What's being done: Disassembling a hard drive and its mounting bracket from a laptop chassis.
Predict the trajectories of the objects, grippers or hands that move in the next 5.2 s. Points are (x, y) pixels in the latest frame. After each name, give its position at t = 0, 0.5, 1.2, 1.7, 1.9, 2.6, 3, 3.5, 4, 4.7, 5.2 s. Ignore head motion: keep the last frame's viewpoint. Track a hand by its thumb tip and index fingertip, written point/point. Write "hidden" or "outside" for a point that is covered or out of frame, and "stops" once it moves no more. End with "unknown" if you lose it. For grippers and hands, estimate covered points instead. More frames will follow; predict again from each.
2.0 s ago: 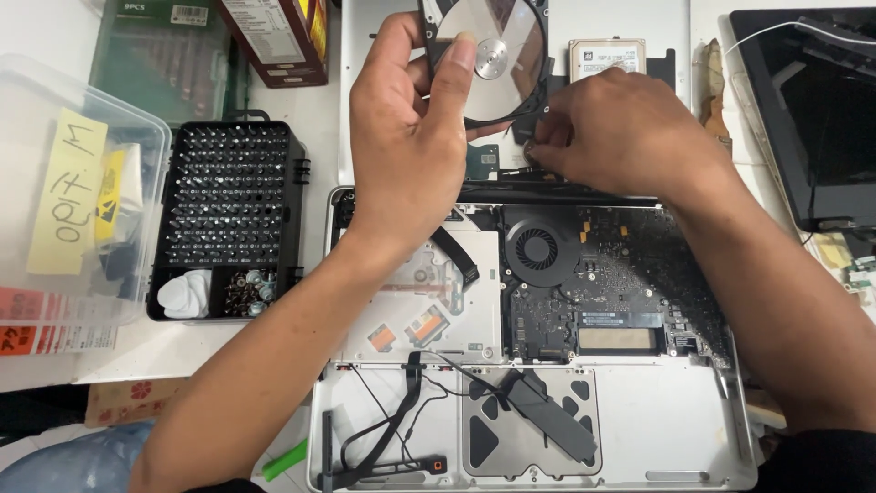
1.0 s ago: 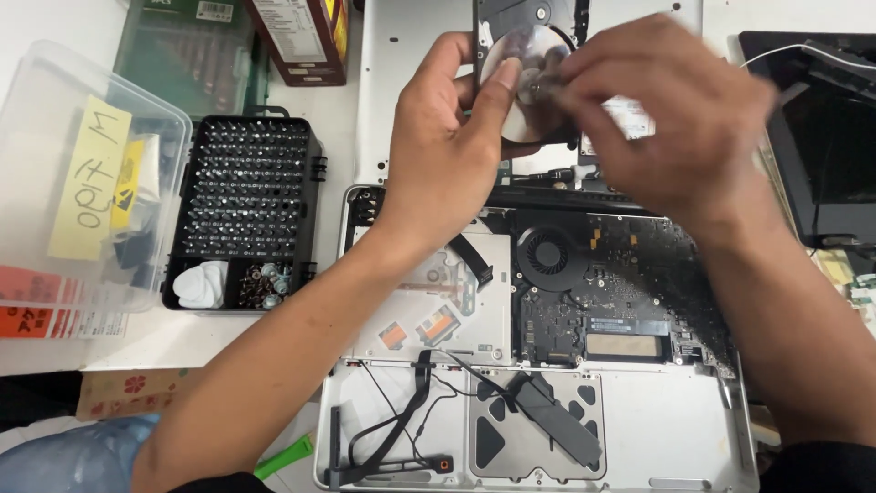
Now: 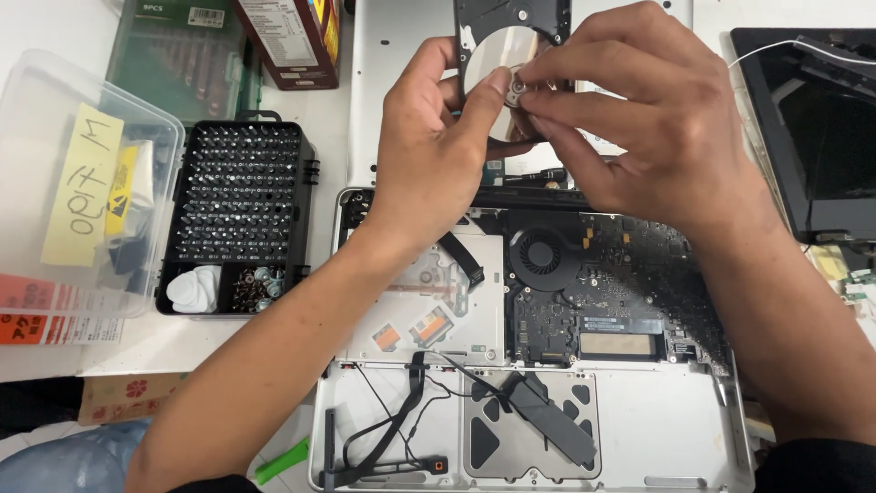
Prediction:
open black hard drive with platter: (509, 66) (510, 62) (529, 53) (549, 50) (566, 53) (667, 111) (664, 131) (669, 86) (585, 52) (521, 48) (439, 48)
round silver spindle clamp: (515, 88) (514, 79) (530, 70) (546, 76) (560, 83) hidden hidden hidden hidden (515, 36) hidden
precision screwdriver: (547, 177) (547, 177) (547, 177) (547, 177) (547, 177) (547, 177) (547, 177) (547, 177) (547, 177) (547, 177) (600, 142)
left hand: (503, 72)/(502, 65) (511, 73)/(500, 54) (521, 73)/(500, 52) (537, 100)/(515, 67) (542, 115)/(523, 64) (557, 142)/(594, 103) (548, 137)/(596, 115) (563, 121)/(576, 80) (538, 108)/(532, 65) (516, 53)/(473, 10) (433, 27)/outside
right hand: (523, 98)/(527, 103) (525, 93)/(528, 101) (557, 89)/(544, 92) (568, 83)/(560, 94) (565, 105)/(584, 91) (607, 123)/(640, 72) (618, 147)/(638, 82) (596, 112)/(633, 53) (601, 101)/(610, 91) (613, 173)/(594, 154) (599, 162)/(590, 144)

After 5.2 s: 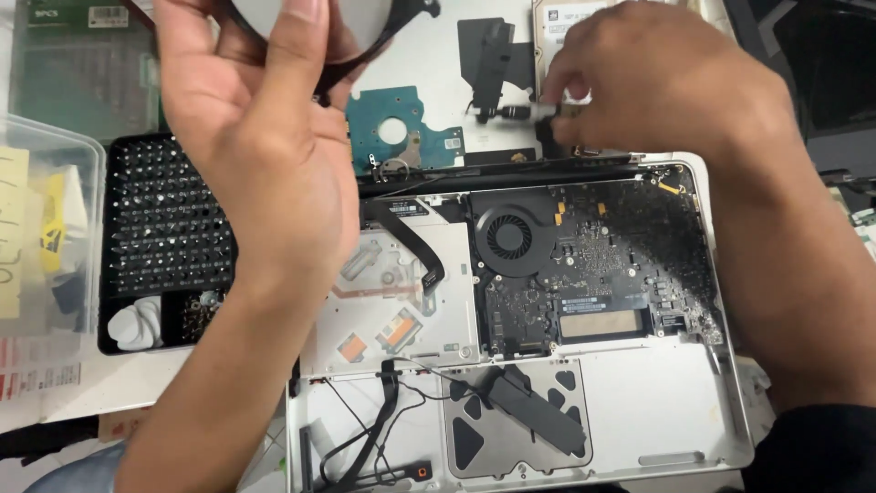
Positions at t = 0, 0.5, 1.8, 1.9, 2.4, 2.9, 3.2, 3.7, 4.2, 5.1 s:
open black hard drive with platter: (335, 25) (357, 30) (361, 4) (361, 7) (371, 18) (424, 25) (452, 57) (461, 76) (460, 78) (440, 62)
round silver spindle clamp: hidden hidden outside outside outside (416, 26) (405, 42) (416, 62) (413, 57) (387, 43)
thin metal spacer ring: (393, 173) (393, 173) (396, 123) (397, 119) (429, 84) (489, 20) (454, 47) (437, 93) (430, 91) (367, 105)
precision screwdriver: (545, 112) hidden (515, 153) stops
left hand: (317, 0)/outside outside outside outside (362, 5)/outside (424, 28)/(416, 42) (411, 34)/(436, 76) (427, 50)/(442, 93) (424, 45)/(445, 86) (395, 31)/(424, 73)

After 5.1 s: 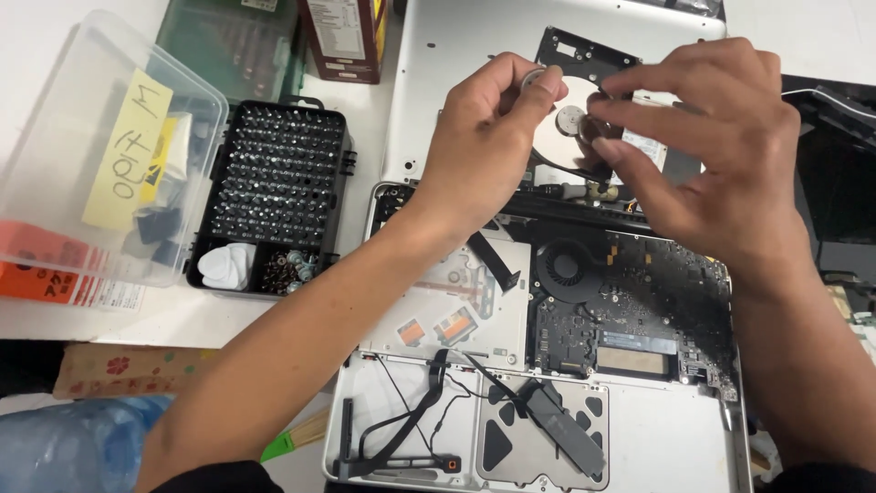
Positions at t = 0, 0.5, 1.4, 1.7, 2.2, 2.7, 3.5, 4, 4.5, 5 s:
open black hard drive with platter: (578, 105) (576, 110) (586, 118) (604, 132) (602, 134) (603, 121) (593, 107) (588, 102) (626, 93) (601, 76)
round silver spindle clamp: (539, 81) (536, 86) (572, 93) (595, 109) (599, 114) (590, 134) (583, 123) (580, 123) (594, 126) (583, 94)
left hand: (553, 74)/(557, 111) (552, 76)/(552, 116) (584, 96)/(593, 106) (601, 112)/(616, 159) (601, 109)/(617, 130) (594, 107)/(608, 90) (582, 106)/(600, 83) (578, 110)/(585, 20) (587, 124)/(613, 1) (578, 84)/(559, 3)
right hand: (592, 136)/(592, 116) (571, 214)/(576, 122) (604, 143)/(611, 95) (592, 131)/(614, 98) (595, 134)/(604, 116) (600, 158)/(596, 141) (601, 154)/(609, 122) (594, 168)/(609, 111) (583, 207)/(624, 62) (612, 184)/(700, 54)

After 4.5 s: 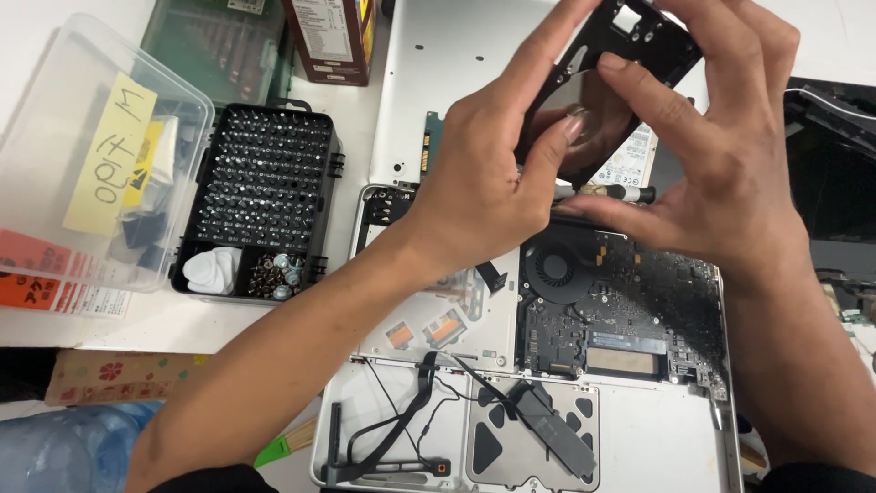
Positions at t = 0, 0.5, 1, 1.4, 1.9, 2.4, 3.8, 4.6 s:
open black hard drive with platter: (605, 93) (581, 76) (509, 52) (491, 52) (495, 50) (530, 63) (577, 108) (586, 137)
round silver spindle clamp: (575, 126) (563, 94) (510, 55) (491, 47) (495, 50) (528, 80) (565, 130) (574, 160)
flat metal magnet bracket: hidden hidden hidden hidden hidden (677, 21) (618, 87) (610, 103)
left hand: (568, 124)/(589, 1) (558, 85)/(538, 4) (502, 45)/outside (486, 32)/outside (490, 37)/outside (520, 71)/outside (572, 118)/(565, 24) (579, 154)/(586, 55)
right hand: (565, 207)/(603, 62) (595, 183)/(679, 53) (603, 111)/(613, 118) (507, 182)/(486, 156) (489, 186)/(494, 168) (663, 40)/(686, 17) (630, 89)/(647, 70) (624, 89)/(648, 82)

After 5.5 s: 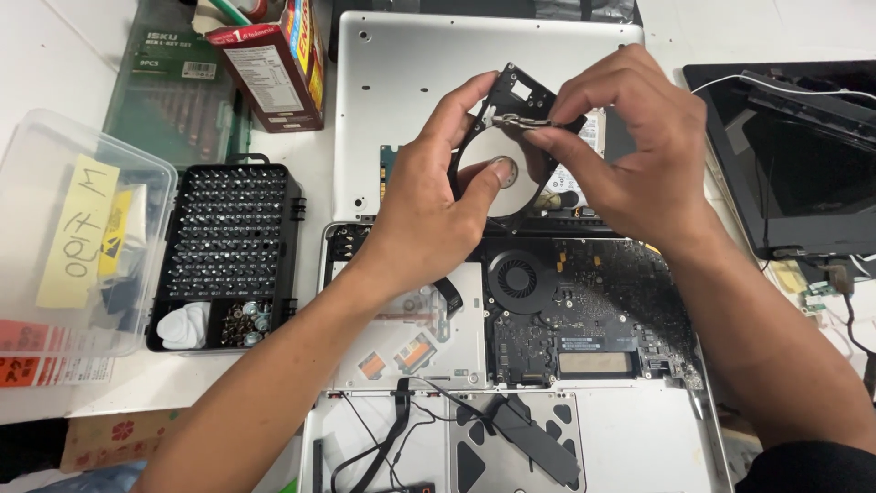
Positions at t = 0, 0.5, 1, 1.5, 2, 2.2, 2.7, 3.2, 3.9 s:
flat metal magnet bracket: (520, 122) (526, 118) (514, 109) (524, 112) (525, 113) (526, 110) (526, 108) (527, 107) (535, 109)
left hand: (506, 166)/(491, 75) (511, 168)/(496, 78) (509, 170)/(494, 80) (510, 169)/(494, 78) (512, 173)/(505, 82) (514, 174)/(506, 83) (515, 174)/(505, 80) (515, 172)/(504, 78) (522, 176)/(517, 79)
right hand: (527, 125)/(561, 117) (547, 116)/(556, 128) (551, 106)/(532, 116) (531, 113)/(542, 96) (531, 113)/(547, 100) (534, 114)/(551, 105) (537, 111)/(554, 104) (537, 108)/(560, 106) (536, 111)/(555, 95)

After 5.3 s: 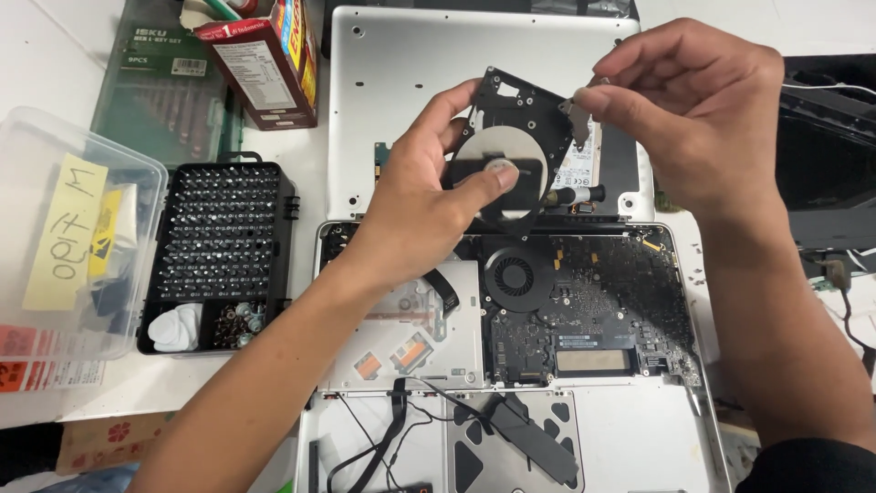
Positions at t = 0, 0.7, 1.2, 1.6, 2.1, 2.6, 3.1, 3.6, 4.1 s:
open black hard drive with platter: (509, 153) (513, 152) (513, 153) (512, 152) (502, 141) (497, 135) (497, 134) (501, 139) (508, 143)
round silver spindle clamp: (501, 175) (503, 175) (501, 175) (502, 175) (492, 163) (487, 157) (485, 156) (488, 158) (485, 139)
flat metal magnet bracket: (580, 115) (606, 64) (598, 71) (599, 56) (553, 98) (540, 100) (644, 21) (635, 51) hidden
left hand: (512, 169)/(485, 83) (511, 171)/(489, 83) (511, 172)/(490, 82) (510, 172)/(488, 83) (507, 157)/(482, 68) (499, 151)/(469, 64) (497, 153)/(472, 57) (500, 158)/(490, 80) (496, 140)/(477, 84)
right hand: (575, 96)/(600, 73) (622, 42)/(643, 48) (618, 54)/(628, 26) (623, 57)/(634, 35) (589, 104)/(579, 133) (576, 107)/(557, 140) (673, 22)/(707, 28) (677, 29)/(682, 22) unknown

